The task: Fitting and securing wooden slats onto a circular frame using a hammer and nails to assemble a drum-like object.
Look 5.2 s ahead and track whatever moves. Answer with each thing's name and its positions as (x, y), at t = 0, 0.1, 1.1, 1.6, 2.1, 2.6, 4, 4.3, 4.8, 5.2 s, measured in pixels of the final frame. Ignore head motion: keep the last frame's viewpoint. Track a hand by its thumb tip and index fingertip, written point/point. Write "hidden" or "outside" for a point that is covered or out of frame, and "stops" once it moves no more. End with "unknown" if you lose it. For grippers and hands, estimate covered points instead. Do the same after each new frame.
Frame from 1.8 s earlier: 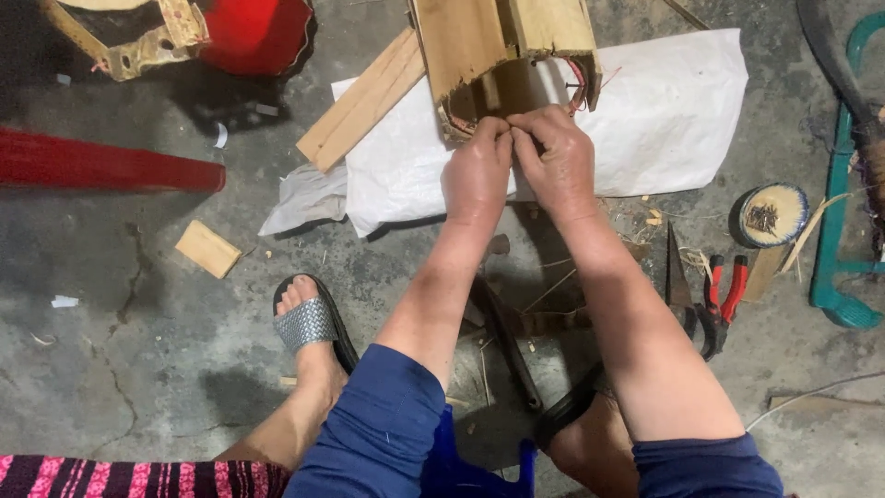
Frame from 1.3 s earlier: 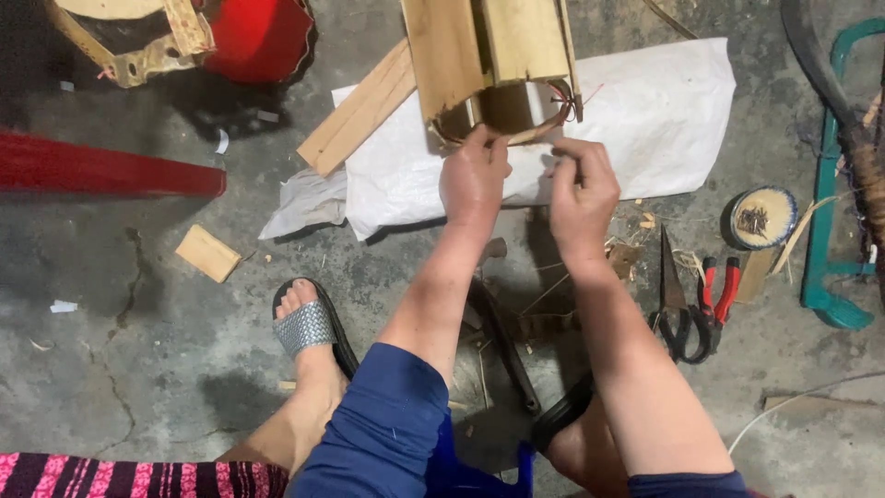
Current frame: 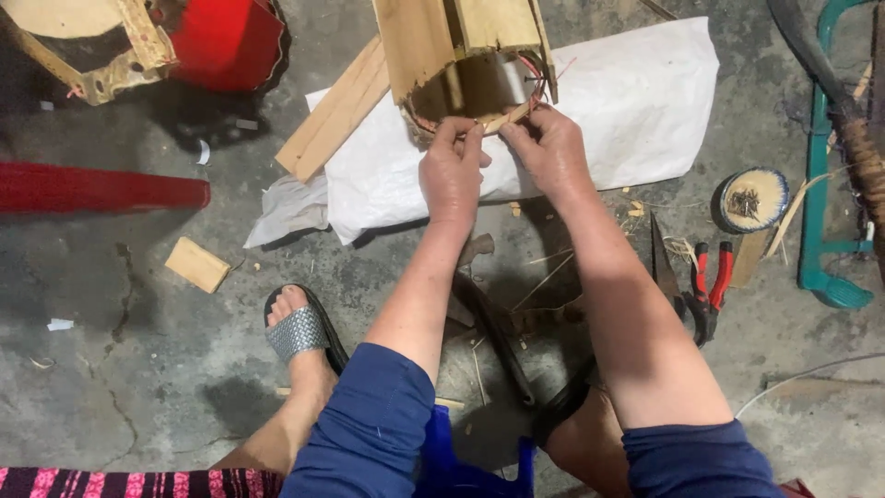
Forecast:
wooden slatted drum frame: (466, 58) (466, 58) (473, 21) (469, 12) (476, 18) (478, 23) (477, 22) (464, 13) (480, 9) (474, 22)
claw hammer with dark handle: (491, 325) (491, 325) (499, 324) (553, 276) (515, 211) (511, 204) (519, 206) (518, 219) (526, 222) (539, 218)
left hand: (474, 129)/(479, 132) (475, 129)/(479, 132) (490, 131)/(489, 134) (487, 132)/(487, 137) (484, 135)/(484, 135) (484, 137)/(486, 132) (472, 142)/(478, 125) (435, 94)/(416, 102) (446, 51)/(434, 70) (435, 86)/(420, 92)
right hand: (497, 129)/(509, 137) (501, 129)/(511, 137) (481, 311)/(502, 298) (530, 264)/(548, 265) (515, 201)/(529, 215) (508, 189)/(525, 201) (511, 188)/(531, 201) (505, 196)/(523, 210) (515, 211)/(521, 209) (534, 207)/(540, 226)

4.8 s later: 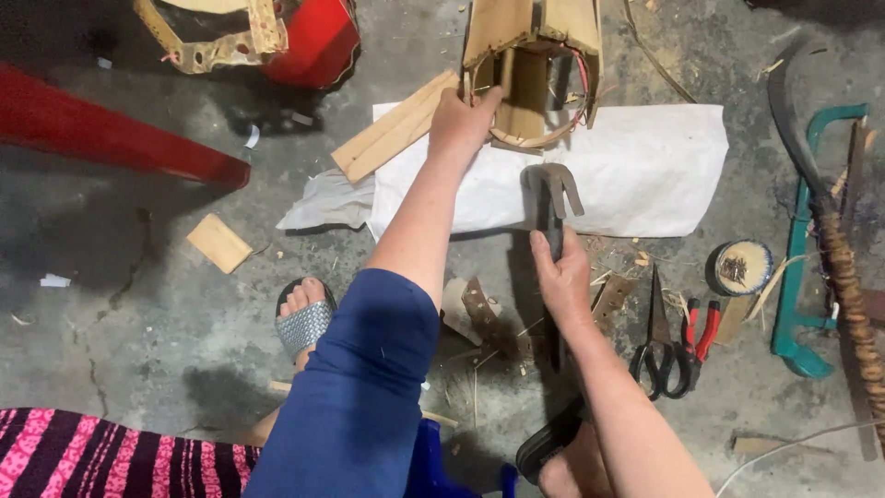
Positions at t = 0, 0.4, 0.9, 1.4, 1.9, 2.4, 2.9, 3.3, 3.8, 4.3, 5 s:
wooden slatted drum frame: (531, 64) (526, 73) (529, 84) (535, 86) (539, 83) (530, 81) (521, 78) (511, 72) (510, 90) (562, 125) (657, 132)
claw hammer with dark handle: (555, 246) (573, 243) (565, 234) (570, 227) (570, 223) (569, 218) (572, 229) (540, 304) (519, 315) stops
left hand: (497, 92)/(479, 106) (485, 119)/(465, 122) (487, 151)/(467, 131) (490, 153)/(467, 126) (490, 156)/(469, 126) (487, 158)/(463, 129) (482, 152)/(462, 132) (473, 135)/(463, 132) (442, 170)/(419, 147) (500, 204)/(467, 145) (344, 383)/(339, 382)
right hand: (536, 239)/(539, 238) (557, 237)/(559, 254) (549, 226)/(552, 233) (550, 213)/(555, 225) (549, 210)/(559, 226) (549, 208)/(558, 233) (560, 218)/(557, 243) (526, 287)/(546, 299) (604, 231)/(611, 202) (569, 221)/(570, 238) (657, 223)/(677, 190)

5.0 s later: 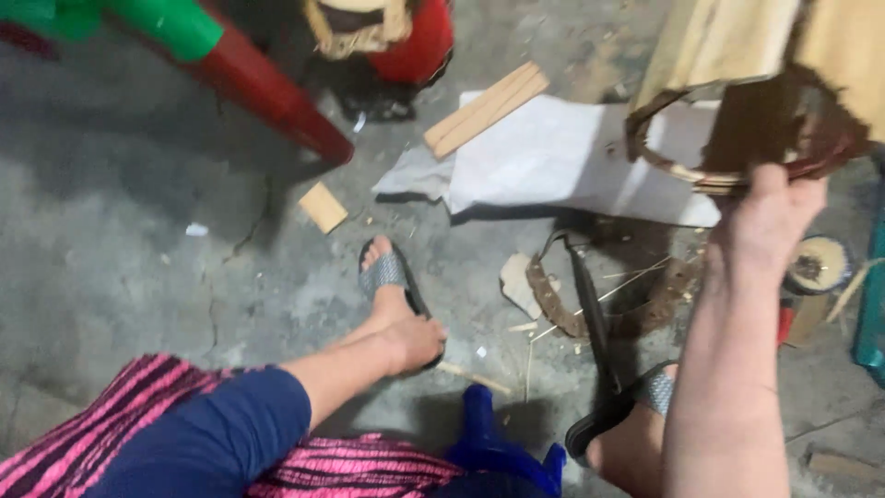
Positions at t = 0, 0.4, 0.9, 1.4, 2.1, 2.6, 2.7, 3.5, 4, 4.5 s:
wooden slatted drum frame: (767, 76) (841, 47) (785, 26) (755, 47) (701, 76) (693, 86) (689, 88) (676, 84) (663, 63) (646, 48)
long wooden slat: (485, 109) (485, 109) (526, 57) (600, 72) (756, 104) (767, 108) (775, 107) hidden hidden hidden
left hand: (422, 333)/(418, 332) (430, 322)/(412, 322) (451, 114)/(449, 101) (587, 177)/(582, 168) (632, 178)/(614, 174) (632, 187)/(621, 175) (628, 185)/(622, 177) (612, 170)/(598, 156) (617, 153)/(606, 156) (617, 151)/(604, 161)
right hand: (761, 167)/(785, 136) (830, 132)/(853, 114) (767, 143)/(793, 110) (735, 150)/(762, 134) (699, 165)/(712, 141) (692, 167)/(706, 143) (690, 171)/(702, 143) (685, 173)/(705, 144) (687, 155)/(729, 132) (646, 187)/(645, 187)

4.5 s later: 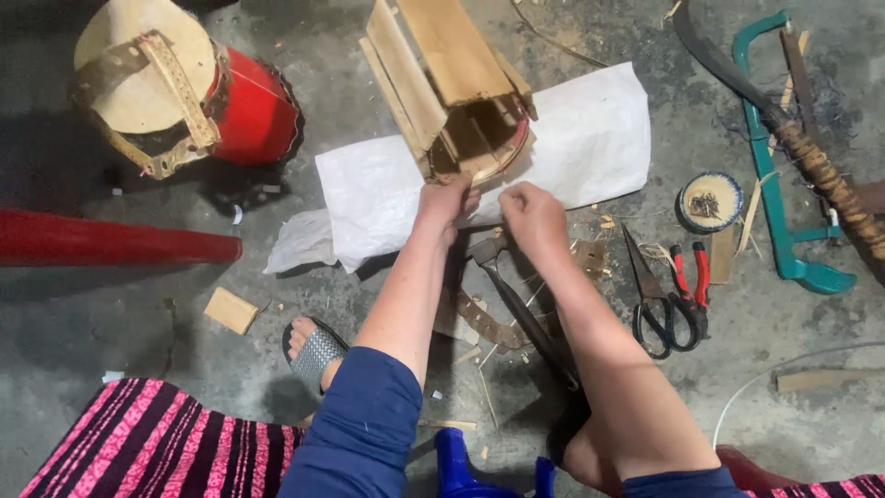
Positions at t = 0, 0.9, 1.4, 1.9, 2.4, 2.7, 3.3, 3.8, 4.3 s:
wooden slatted drum frame: (449, 83) (473, 81) (472, 90) (464, 89) (439, 83) stops
left hand: (466, 176)/(465, 186) (462, 183)/(442, 165) (466, 184)/(441, 158) (474, 173)/(448, 159) (468, 179)/(444, 169) (469, 182)/(447, 170) (476, 184)/(454, 171) stops
right hand: (501, 201)/(502, 199) (491, 208)/(480, 179) (485, 191)/(491, 181) (488, 195)/(491, 196) (482, 190)/(486, 195) (485, 188)/(492, 200) (702, 222)/(709, 220) (696, 211)/(698, 215) (703, 186)/(710, 173)

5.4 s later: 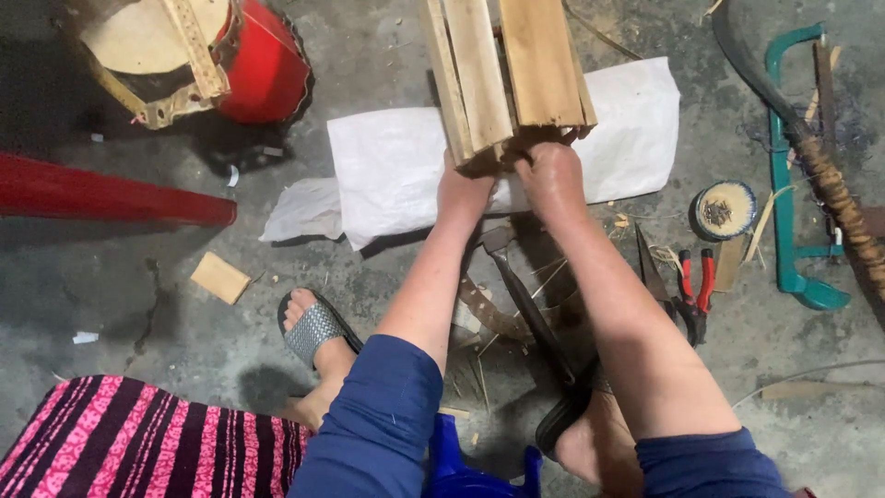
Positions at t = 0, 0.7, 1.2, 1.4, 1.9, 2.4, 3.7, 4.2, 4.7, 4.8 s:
wooden slatted drum frame: (509, 76) (512, 84) (515, 84) (517, 86) (507, 92) (510, 94) (508, 100) (500, 100) stops
left hand: (491, 164)/(464, 147) (490, 169)/(464, 156) (511, 200)/(506, 182) (504, 186)/(498, 187) (498, 178)/(493, 180) (503, 172)/(495, 189) (506, 170)/(498, 171) (503, 173)/(499, 168) (500, 179)/(494, 182) (503, 183)/(497, 192)
right hand: (523, 161)/(529, 172) (520, 164)/(528, 173) (522, 165)/(530, 176) (522, 165)/(529, 175) (515, 168)/(523, 174) (519, 170)/(524, 174) (529, 172)/(526, 168) (556, 136)/(575, 62) (544, 125)/(544, 80) (544, 132)/(544, 86)

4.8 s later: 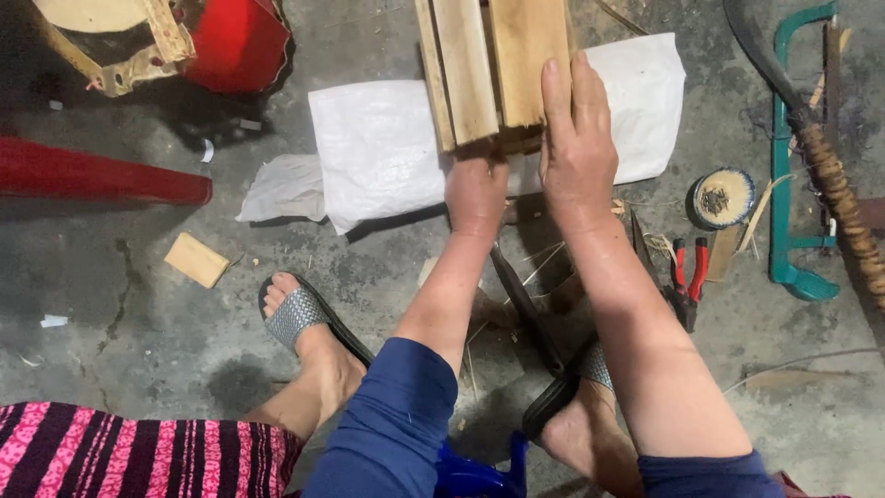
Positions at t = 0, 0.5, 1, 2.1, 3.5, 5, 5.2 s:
wooden slatted drum frame: (501, 75) (495, 81) (500, 67) (502, 59) (501, 60) (513, 71) (518, 67)
claw hammer with dark handle: (519, 293) (519, 293) (517, 292) (556, 216) (559, 209) (549, 211) (548, 208)
left hand: (498, 167)/(491, 176) (497, 161)/(490, 155) (502, 160)/(495, 169) (497, 160)/(493, 170) (498, 151)/(494, 149) (494, 134)/(456, 125) (488, 146)/(462, 127)
right hand: (546, 114)/(550, 62) (541, 111)/(539, 56) (502, 296)/(520, 275) (531, 211)/(551, 220) (532, 204)/(555, 216) (525, 201)/(547, 213) (526, 200)/(549, 212)

